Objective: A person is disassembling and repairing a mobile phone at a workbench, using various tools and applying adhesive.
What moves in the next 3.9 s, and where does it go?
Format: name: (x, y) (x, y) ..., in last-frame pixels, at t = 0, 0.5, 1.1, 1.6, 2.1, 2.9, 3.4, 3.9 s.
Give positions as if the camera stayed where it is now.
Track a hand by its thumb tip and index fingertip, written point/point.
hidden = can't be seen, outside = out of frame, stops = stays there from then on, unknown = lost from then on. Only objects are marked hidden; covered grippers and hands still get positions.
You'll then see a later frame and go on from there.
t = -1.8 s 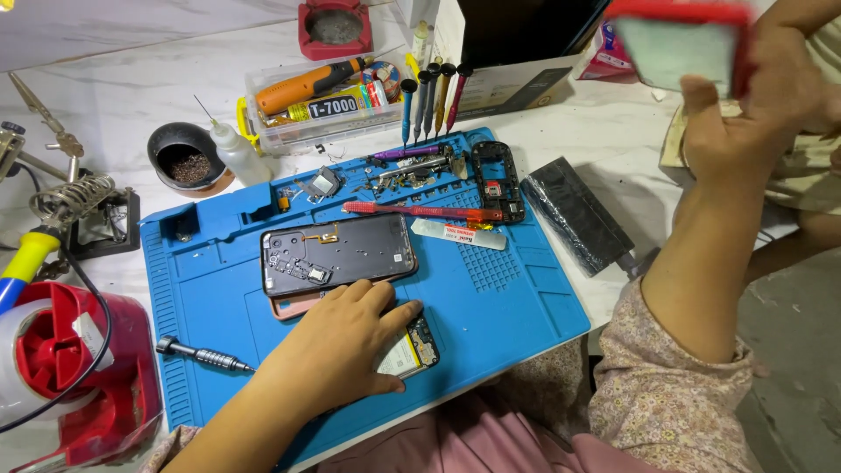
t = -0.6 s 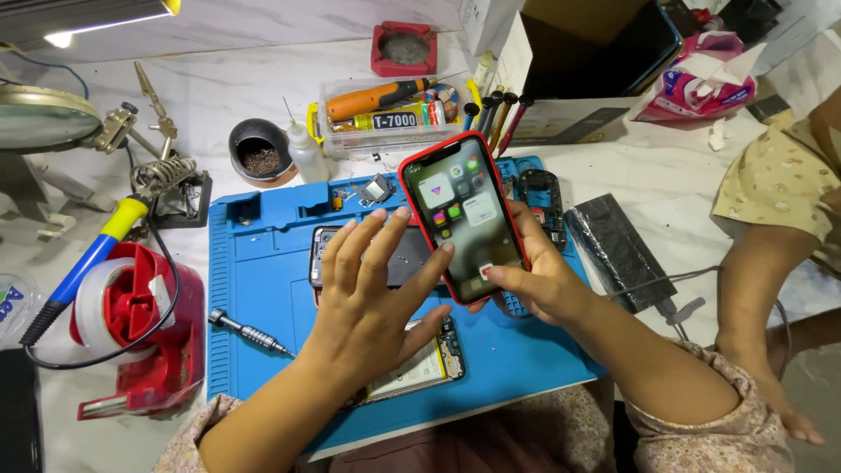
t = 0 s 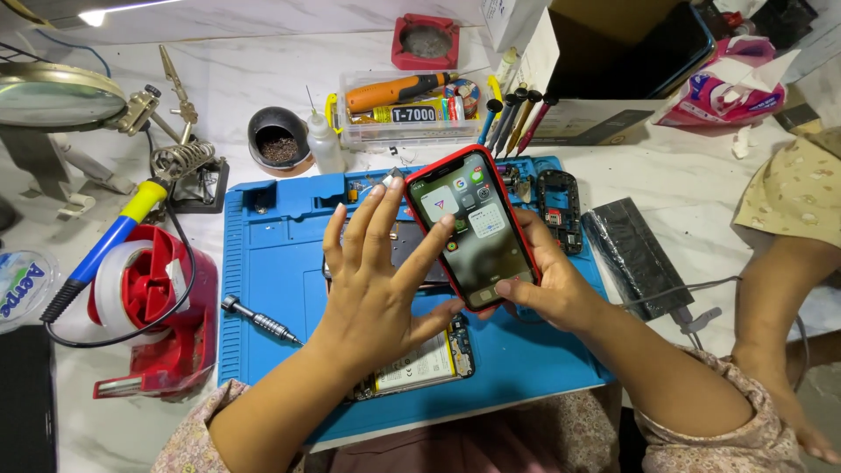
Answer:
left hand: (468, 301)/(453, 221) (448, 283)/(436, 218) (445, 282)/(436, 220) (445, 282)/(435, 221) (445, 284)/(441, 224) (447, 283)/(448, 232) stops

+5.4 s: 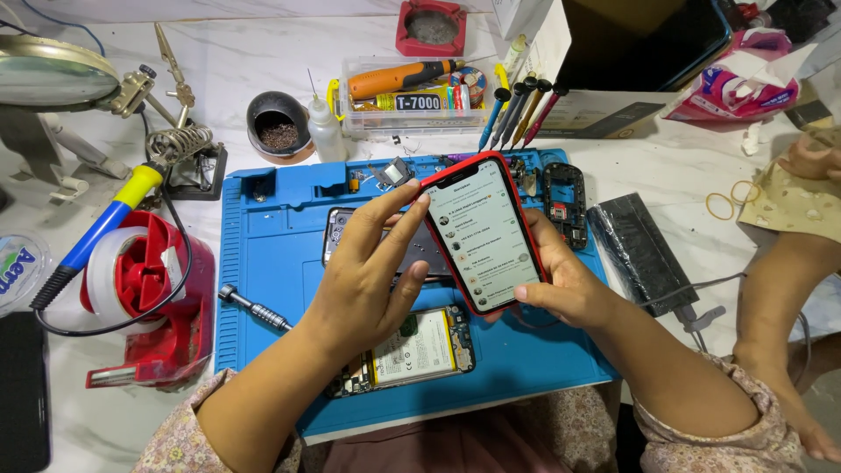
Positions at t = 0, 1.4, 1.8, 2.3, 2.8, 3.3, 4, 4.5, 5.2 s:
left hand: (425, 261)/(424, 201) (450, 281)/(460, 237) (465, 303)/(474, 251) (457, 287)/(455, 221) (429, 262)/(431, 205) (427, 264)/(433, 206) (429, 265)/(432, 205) (451, 277)/(458, 231) (462, 287)/(469, 237)

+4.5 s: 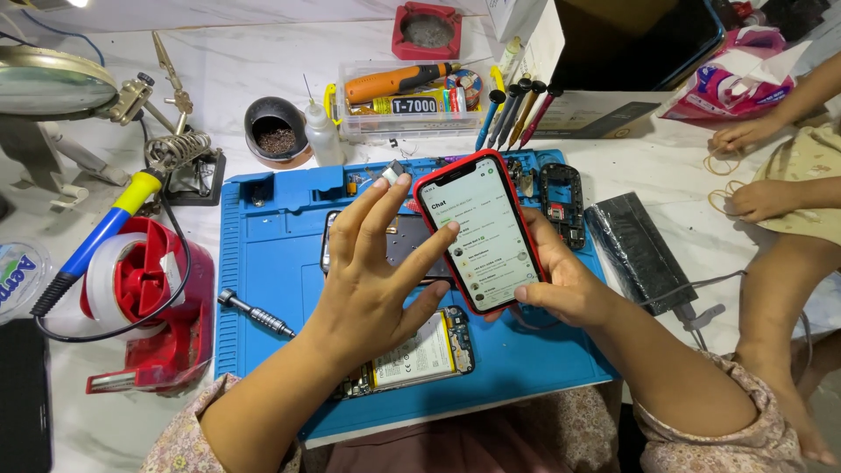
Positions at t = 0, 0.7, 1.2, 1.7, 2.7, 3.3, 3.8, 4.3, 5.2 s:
smartphone in red case: (480, 233) (479, 233) (481, 235) (481, 235) (474, 249) (458, 254) (465, 252) (470, 251) (537, 193)
left hand: (446, 278)/(452, 232) (458, 288)/(463, 238) (461, 290)/(467, 247) (461, 293)/(466, 245) (444, 274)/(443, 219) (461, 288)/(447, 209) (447, 283)/(428, 199) (436, 267)/(424, 202) (434, 273)/(433, 219)
right hand: (511, 289)/(501, 215) (512, 289)/(500, 212) (514, 290)/(500, 216) (516, 288)/(502, 214) (509, 303)/(497, 230) (489, 313)/(471, 232) (493, 307)/(482, 228) (498, 303)/(485, 228) (585, 200)/(552, 182)

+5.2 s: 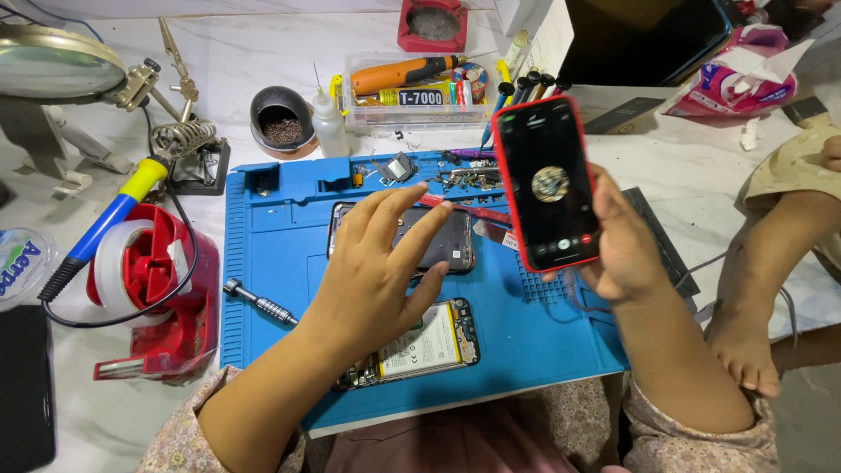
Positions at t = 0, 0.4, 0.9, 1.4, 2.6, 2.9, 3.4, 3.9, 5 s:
smartphone in red case: (548, 184) (550, 192) (517, 209) stops
left hand: (446, 262)/(447, 208) (458, 345)/(450, 311) (448, 332)/(444, 303) (418, 305)/(428, 293) (420, 326)/(424, 301) stops
right hand: (597, 191)/(563, 173) (598, 180)/(560, 176) (555, 200)/(553, 181) (537, 215)/(537, 197) (477, 304)/(466, 311) (484, 296)/(470, 312) (478, 307)/(465, 310) (479, 298)/(471, 303) (489, 326)/(474, 327)

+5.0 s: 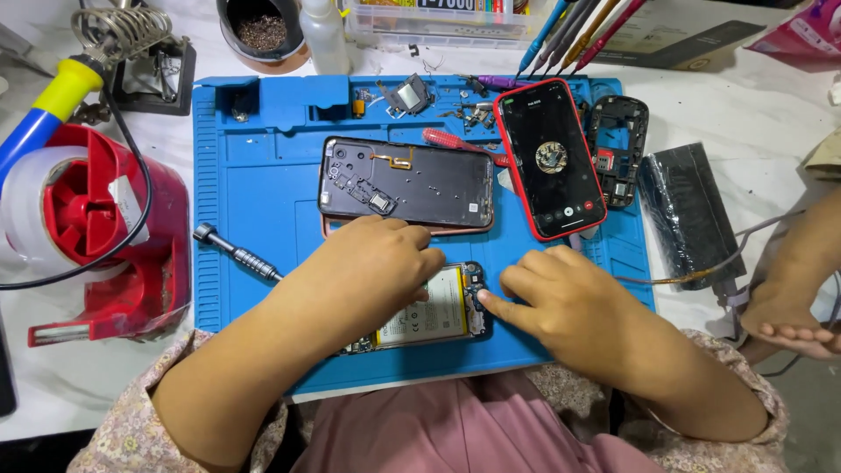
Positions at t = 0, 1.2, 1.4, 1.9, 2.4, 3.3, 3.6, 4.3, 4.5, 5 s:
opened phone with exposed battery: (413, 313) (408, 309) (407, 310) (407, 308) (404, 310) (443, 300) (446, 303) (454, 281) (450, 276) (452, 273)
left hand: (419, 296)/(426, 268) (388, 228)/(411, 219) (391, 205)/(402, 206) (365, 175)/(369, 185) (405, 201)/(395, 208) (422, 354)/(423, 285) (402, 352)/(446, 276) (425, 282)/(436, 278) (422, 280)/(428, 267) (429, 278)/(429, 263)
right hand: (508, 305)/(489, 302) (504, 286)/(482, 282) (504, 291)/(469, 286) (515, 283)/(473, 281) (452, 353)/(441, 291) (483, 338)/(488, 281) (486, 337)/(489, 281) (502, 292)/(495, 284) (507, 288)/(502, 280) (506, 288)/(500, 278)

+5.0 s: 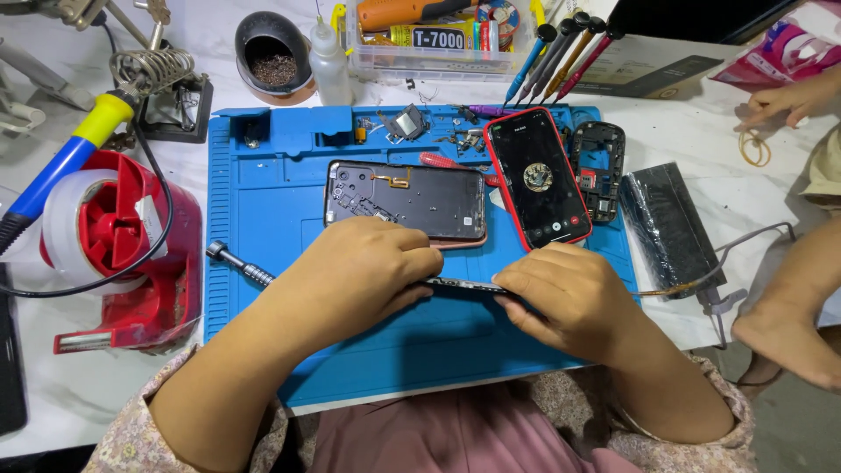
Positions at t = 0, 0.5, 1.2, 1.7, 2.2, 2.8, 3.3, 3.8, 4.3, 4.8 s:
opened phone with exposed battery: (447, 282) (444, 280) (440, 281) (509, 248) (293, 143) (300, 114) (295, 139) (322, 156) (335, 147) (337, 143)
left hand: (426, 287)/(426, 273) (427, 287)/(427, 270) (418, 293)/(425, 260) (364, 364)/(248, 277) (164, 118)/outside (188, 97)/outside (157, 95)/outside (209, 89)/(340, 20) (232, 81)/(363, 23) (221, 79)/(352, 20)
right hand: (498, 295)/(492, 285) (491, 287)/(483, 276) (491, 290)/(484, 280) (568, 287)/(563, 259) (312, 267)/(293, 237) (281, 272)/(262, 114) (287, 279)/(247, 116) (277, 247)/(264, 36) (275, 239)/(269, 25) (282, 193)/outside

